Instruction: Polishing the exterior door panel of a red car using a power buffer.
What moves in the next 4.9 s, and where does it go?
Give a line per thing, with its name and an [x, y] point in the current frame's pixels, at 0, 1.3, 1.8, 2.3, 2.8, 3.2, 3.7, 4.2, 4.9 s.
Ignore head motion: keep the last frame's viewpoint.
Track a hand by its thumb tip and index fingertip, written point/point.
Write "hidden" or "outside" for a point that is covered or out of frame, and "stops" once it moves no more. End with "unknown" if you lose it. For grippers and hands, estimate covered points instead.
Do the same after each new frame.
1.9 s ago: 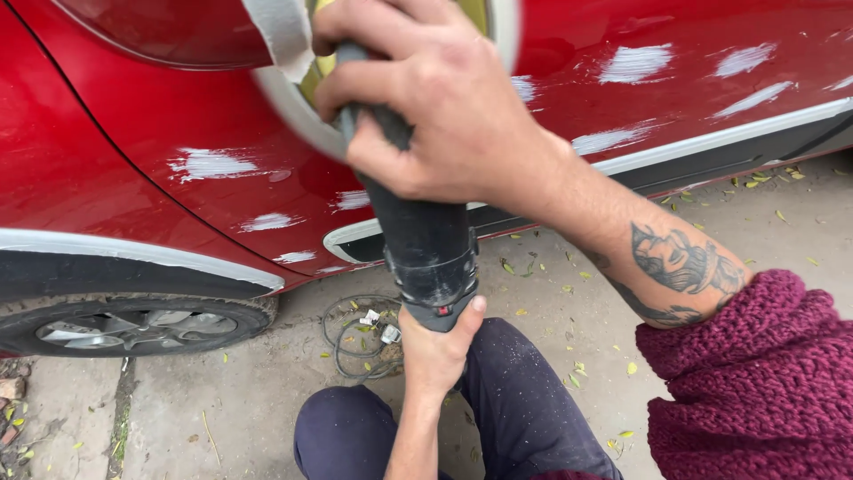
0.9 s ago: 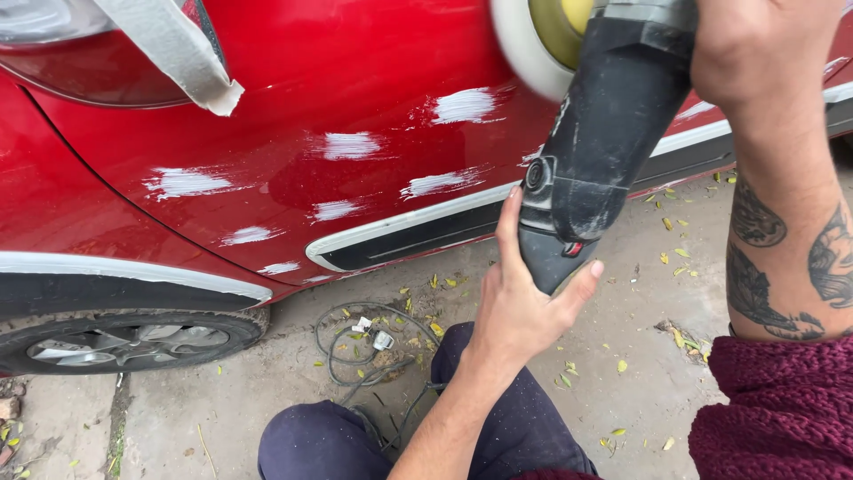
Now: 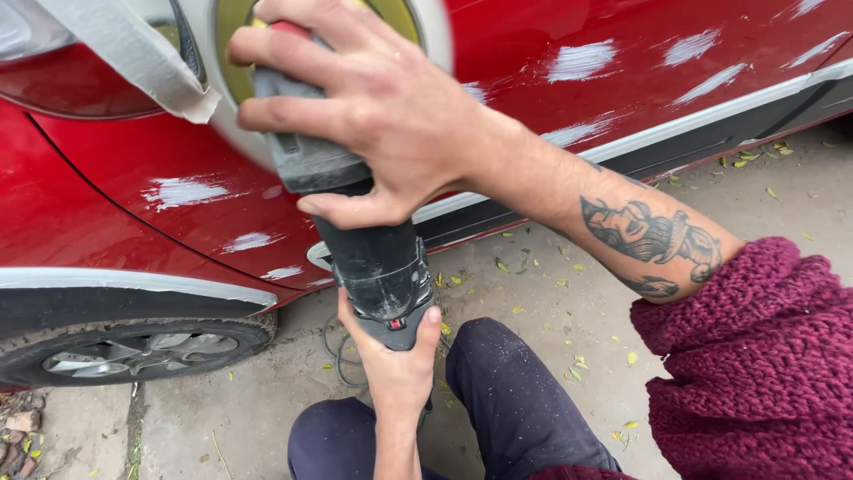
grey and black power buffer with yellow and white pad: [336, 160] [311, 191] [361, 177] [581, 115] [616, 119] [462, 172] [599, 105] [598, 106] [358, 175]
left hand: [436, 310]/[348, 280] [418, 328]/[335, 298] [446, 317]/[369, 291] [558, 278]/[480, 220] [566, 283]/[496, 218] [480, 321]/[401, 277] [557, 280]/[479, 215] [549, 281]/[478, 211] [425, 325]/[343, 292]
right hand: [326, 195]/[267, 114] [283, 237]/[227, 162] [359, 242]/[324, 186] [583, 149]/[607, 67] [620, 147]/[660, 63] [479, 211]/[481, 142] [604, 134]/[637, 46] [602, 133]/[641, 45] [368, 208]/[344, 136]

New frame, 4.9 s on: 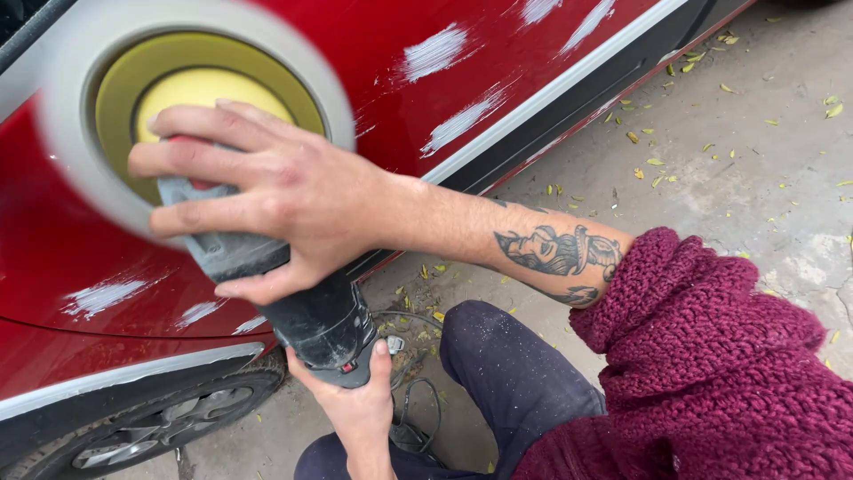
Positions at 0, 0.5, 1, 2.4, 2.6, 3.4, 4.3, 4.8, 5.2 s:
grey and black power buffer with yellow and white pad: [247, 233] [432, 50] [373, 106] [436, 71] [381, 108] [135, 370] [319, 236] [411, 156] [307, 211]
left hand: [382, 346]/[293, 337] [482, 249]/[375, 202] [443, 278]/[347, 243] [496, 228]/[393, 183] [457, 265]/[365, 226] [310, 390]/[269, 383] [417, 313]/[345, 298] [455, 275]/[370, 245] [419, 302]/[339, 286]

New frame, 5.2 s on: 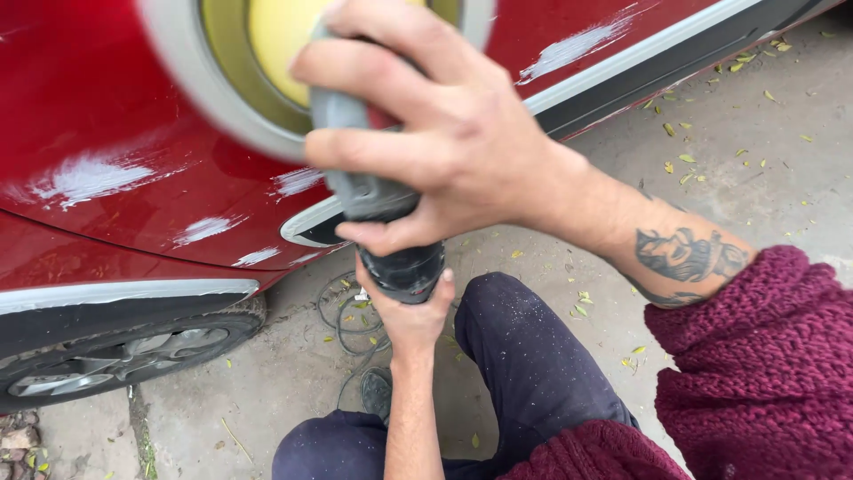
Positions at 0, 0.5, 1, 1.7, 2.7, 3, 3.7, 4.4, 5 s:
grey and black power buffer with yellow and white pad: [363, 147] [188, 196] [365, 138] [641, 30] [417, 133] [591, 69] [414, 114] [473, 37] outside
left hand: [453, 272]/[365, 241] [391, 295]/[347, 275] [468, 275]/[381, 244] [566, 227]/[481, 153] [456, 295]/[366, 256] [534, 242]/[456, 179] [447, 284]/[362, 246] [493, 251]/[398, 203] [500, 236]/[412, 181]
right hand: [388, 204]/[342, 143] [238, 281]/[151, 259] [410, 182]/[358, 125] [669, 50]/outside [476, 176]/[488, 118] [624, 85]/outside [485, 154]/[511, 73] [541, 83]/outside [572, 35]/outside

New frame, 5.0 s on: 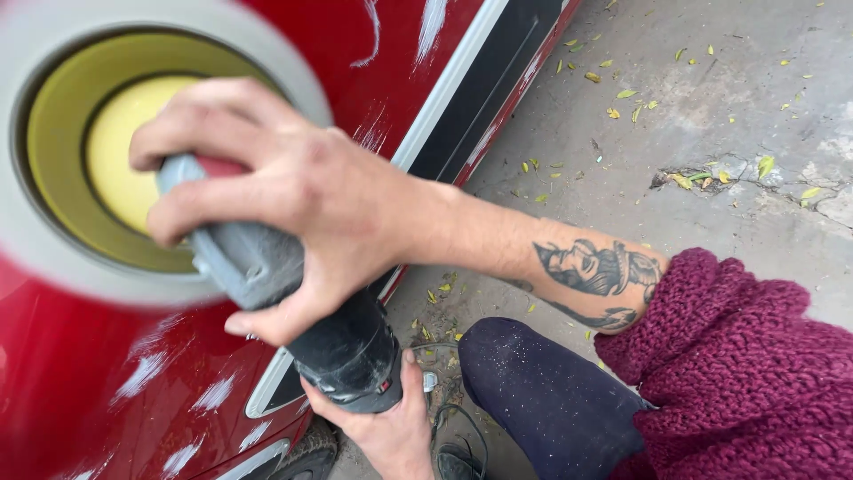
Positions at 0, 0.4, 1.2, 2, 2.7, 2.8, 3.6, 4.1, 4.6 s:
grey and black power buffer with yellow and white pad: [243, 240] [236, 267] [219, 134] [208, 130] [320, 190] [328, 219] [221, 174] [120, 274] [202, 175]
left hand: [411, 355]/[303, 367] [416, 377]/[312, 374] [408, 301]/[287, 286] [397, 309]/[267, 295] [448, 334]/[342, 316] [444, 353]/[345, 333] [391, 337]/[274, 311] [358, 384]/[259, 370] [386, 329]/[273, 306]
right hand: [264, 300]/[194, 235] [246, 327]/[174, 271] [237, 149]/[148, 81] [226, 149]/[134, 66] [321, 224]/[289, 150] [330, 257]/[294, 186] [218, 200]/[140, 113] [82, 346]/outside [191, 205]/[97, 123]

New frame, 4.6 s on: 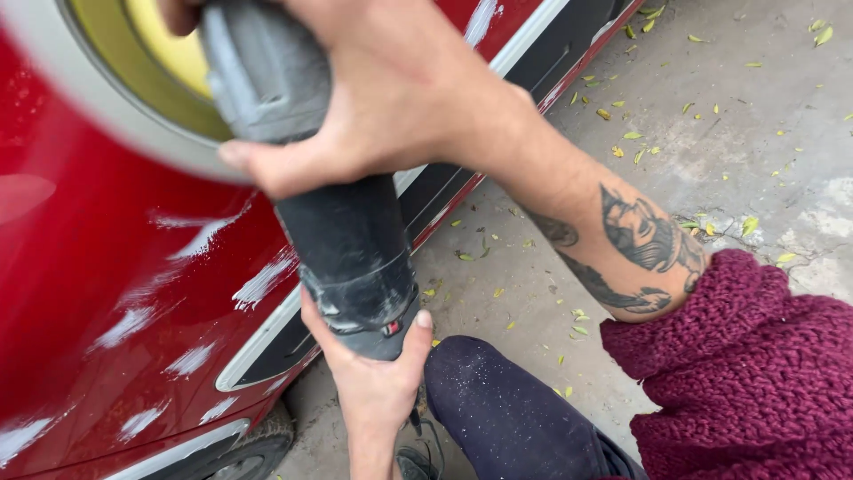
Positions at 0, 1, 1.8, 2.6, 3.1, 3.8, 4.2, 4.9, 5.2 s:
grey and black power buffer with yellow and white pad: [287, 127] [338, 293] [390, 166] [435, 174] [356, 281] [442, 196] [374, 308] [424, 273] [355, 338]
left hand: [422, 316]/[310, 276] [401, 417]/[317, 389] [447, 327]/[355, 289] [452, 329]/[367, 284] [379, 414]/[297, 381] [403, 363]/[327, 298] [347, 447]/[277, 414] [376, 423]/[310, 355] outside/[253, 419]
right hand: [289, 151]/[231, 46] [344, 323]/[333, 274] [397, 144]/[408, 67] [452, 156]/[455, 105] [387, 274]/[388, 223] [503, 166]/[506, 124] [438, 285]/[431, 231] [472, 234]/[453, 179] [398, 315]/[392, 249]

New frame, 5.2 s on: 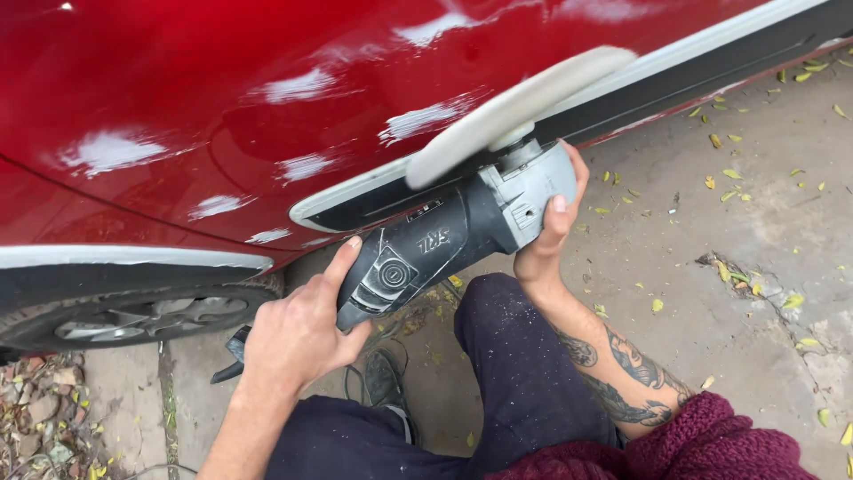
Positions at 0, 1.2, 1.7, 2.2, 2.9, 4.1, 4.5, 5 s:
grey and black power buffer with yellow and white pad: [486, 207] [362, 259] [539, 229] [248, 346] [142, 424] [141, 401] [224, 365] [362, 312]
left hand: [366, 328]/[348, 234] [274, 369]/[233, 294] [467, 330]/[431, 272] [397, 365]/[343, 351] [345, 391]/[316, 384] [343, 386]/[311, 375] [379, 386]/[346, 371] [432, 419]/[415, 389]
right hand: [560, 200]/[561, 144] [407, 259]/[434, 197] [579, 237]/[625, 155] [365, 258]/[367, 219] [392, 163]/[398, 158] [421, 196]/[380, 170] [431, 204]/[404, 166] [313, 318]/[317, 268]

